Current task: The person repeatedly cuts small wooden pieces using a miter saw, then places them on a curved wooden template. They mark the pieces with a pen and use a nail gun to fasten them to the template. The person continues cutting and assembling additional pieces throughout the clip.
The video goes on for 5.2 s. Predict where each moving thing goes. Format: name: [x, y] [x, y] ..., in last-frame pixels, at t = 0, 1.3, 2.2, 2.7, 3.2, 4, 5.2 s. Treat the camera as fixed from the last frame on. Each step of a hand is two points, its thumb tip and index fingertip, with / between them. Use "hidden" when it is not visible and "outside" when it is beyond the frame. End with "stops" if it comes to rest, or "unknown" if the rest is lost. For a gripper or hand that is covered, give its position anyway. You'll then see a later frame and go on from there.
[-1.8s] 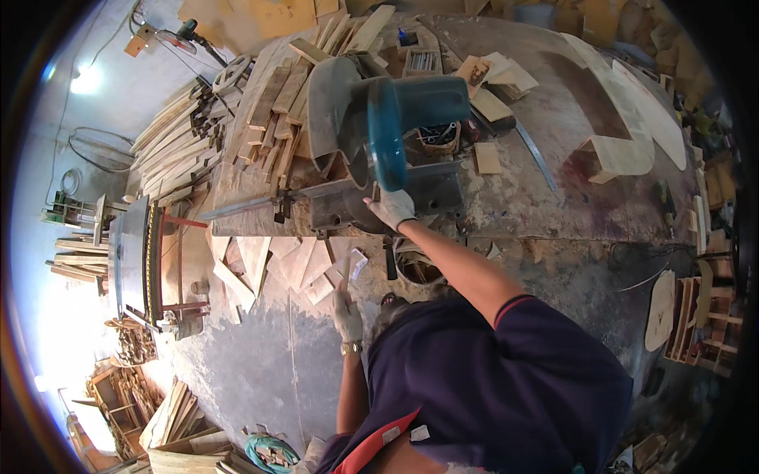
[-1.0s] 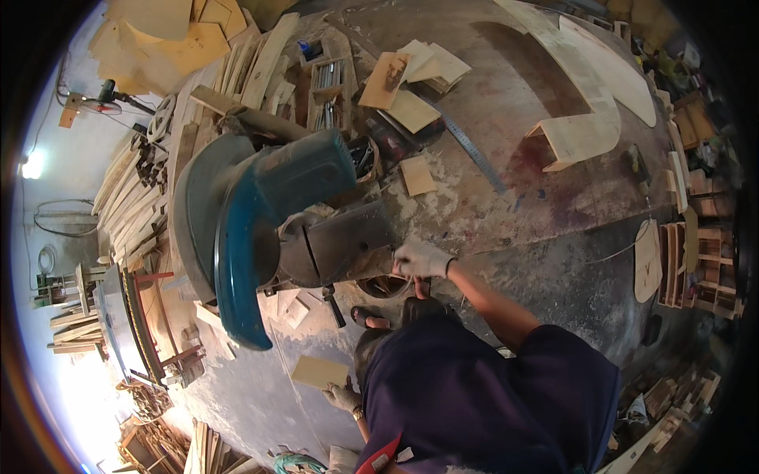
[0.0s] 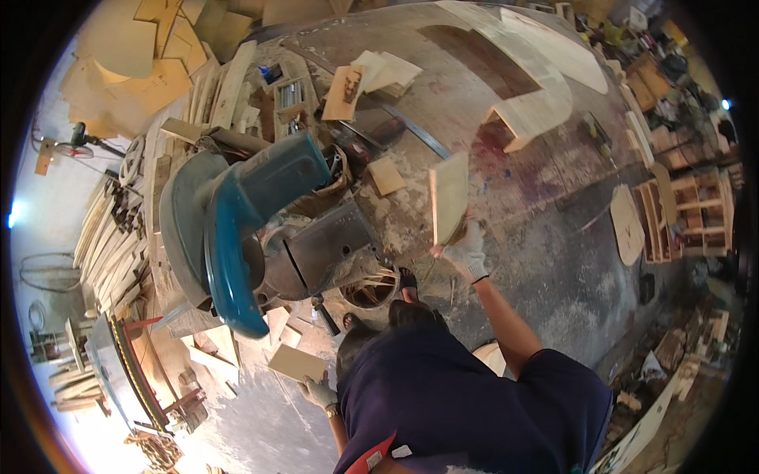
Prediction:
miter saw head with teal handle: [235, 213] [235, 213] [235, 213] [235, 213] [235, 213] [238, 211] [305, 225]
pale rectangular plywood piece: [298, 365] [278, 310] [289, 261] stops
pale plywood board: [448, 198] [291, 268] [305, 246] [309, 245] [315, 251] [309, 250] hidden
left hand: [302, 377]/[297, 372] [278, 339]/[270, 323] [287, 287]/[274, 277] [288, 288]/[275, 278] [285, 288]/[273, 278] [279, 288]/[268, 278] [285, 284]/[270, 275]
right hand: [433, 246]/[458, 213] [322, 271]/[331, 280] [319, 270]/[309, 246] [319, 272]/[313, 250] [334, 256]/[331, 238] [234, 198]/[253, 156] [354, 289]/[364, 270]

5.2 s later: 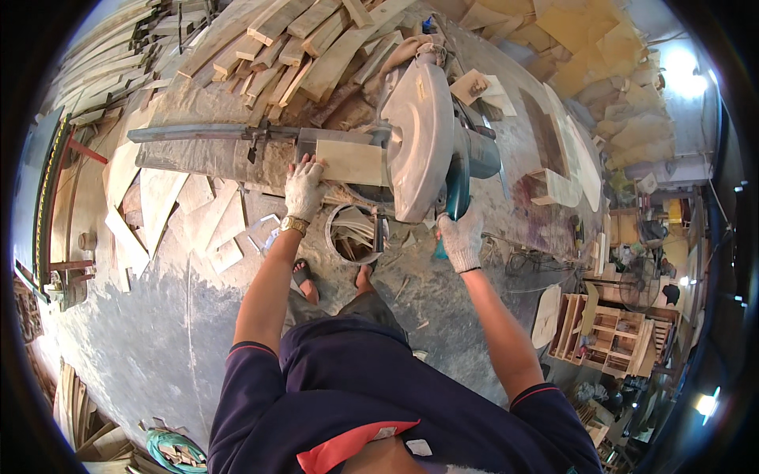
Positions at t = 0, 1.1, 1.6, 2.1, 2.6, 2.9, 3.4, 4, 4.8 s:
miter saw head with teal handle: [441, 142] [439, 150] [423, 158] [419, 149] [469, 92] stops
pale rectangular plywood piece: [349, 162] [352, 166] [344, 169] [333, 164] [342, 167] [333, 175] [312, 270] [463, 213] [421, 233]
pale plywood board: hidden hidden hidden hidden hidden hidden hidden [468, 211] [508, 212]
small plywood offcut: hidden hidden hidden hidden [451, 171] [389, 166] [471, 163] stops
left hand: [331, 181]/[322, 163] [332, 186]/[324, 166] [325, 191]/[316, 178] [316, 187]/[309, 175] [324, 190]/[324, 150] [320, 206]/[314, 155] [335, 297]/[290, 267] [457, 239]/[448, 198] [434, 258]/[410, 232]
right hand: [441, 214]/[450, 206] [433, 225]/[446, 220] [425, 230]/[440, 225] [413, 227]/[433, 217] [507, 104]/[497, 105] [386, 168]/[403, 163] [449, 181]/[460, 176] [470, 214]/[459, 209] [475, 120]/[477, 121]

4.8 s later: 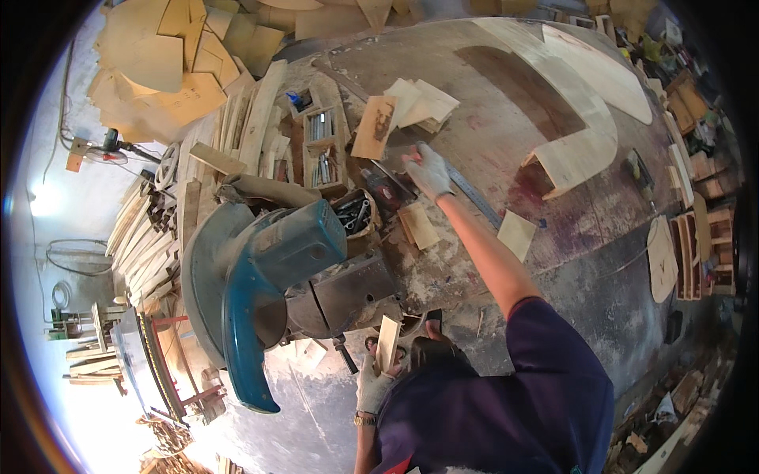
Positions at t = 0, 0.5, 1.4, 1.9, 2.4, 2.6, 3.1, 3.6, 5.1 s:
miter saw head with teal handle: [255, 267] [255, 267] [255, 267] [255, 267] [255, 267] [255, 267] [255, 267] [255, 267] [328, 276]
pale rectangular plywood piece: [387, 344] [389, 346] [340, 371] [310, 391] [315, 316] [316, 302] [317, 292] [316, 296] [311, 298]
orange-brown plywood piece with dark stain: [374, 127] [380, 128] [362, 310] [313, 304] [305, 300] [320, 296] [328, 294] [329, 293] [323, 303]
left hand: [402, 366]/[379, 344] [401, 371]/[377, 351] [348, 396]/[328, 372] [324, 408]/[303, 392] [318, 338]/[293, 313] [318, 328]/[298, 309] [312, 317]/[303, 305] [311, 319]/[302, 310] [305, 319]/[296, 308]
right hand: [408, 161]/[417, 152] [393, 146]/[389, 149] [362, 332]/[365, 322] [308, 311]/[314, 326] [347, 307]/[359, 298] [344, 313]/[339, 286] [349, 304]/[344, 288] [351, 304]/[345, 287] [374, 341]/[385, 324]

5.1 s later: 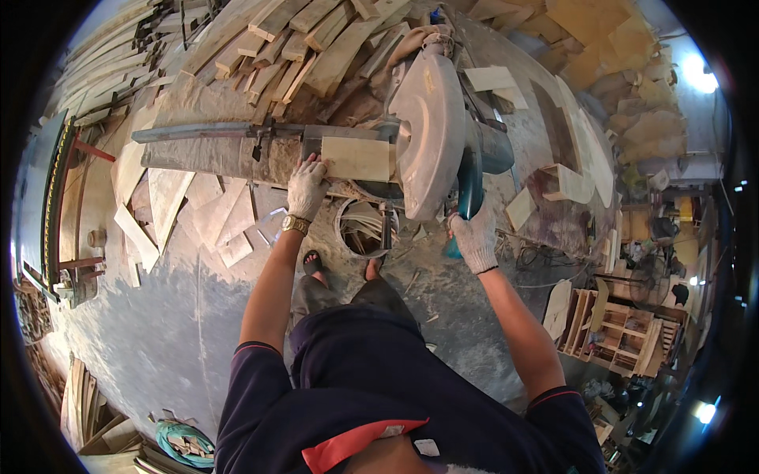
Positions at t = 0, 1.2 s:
right hand: [452, 213]/[461, 204] [432, 227]/[450, 214]

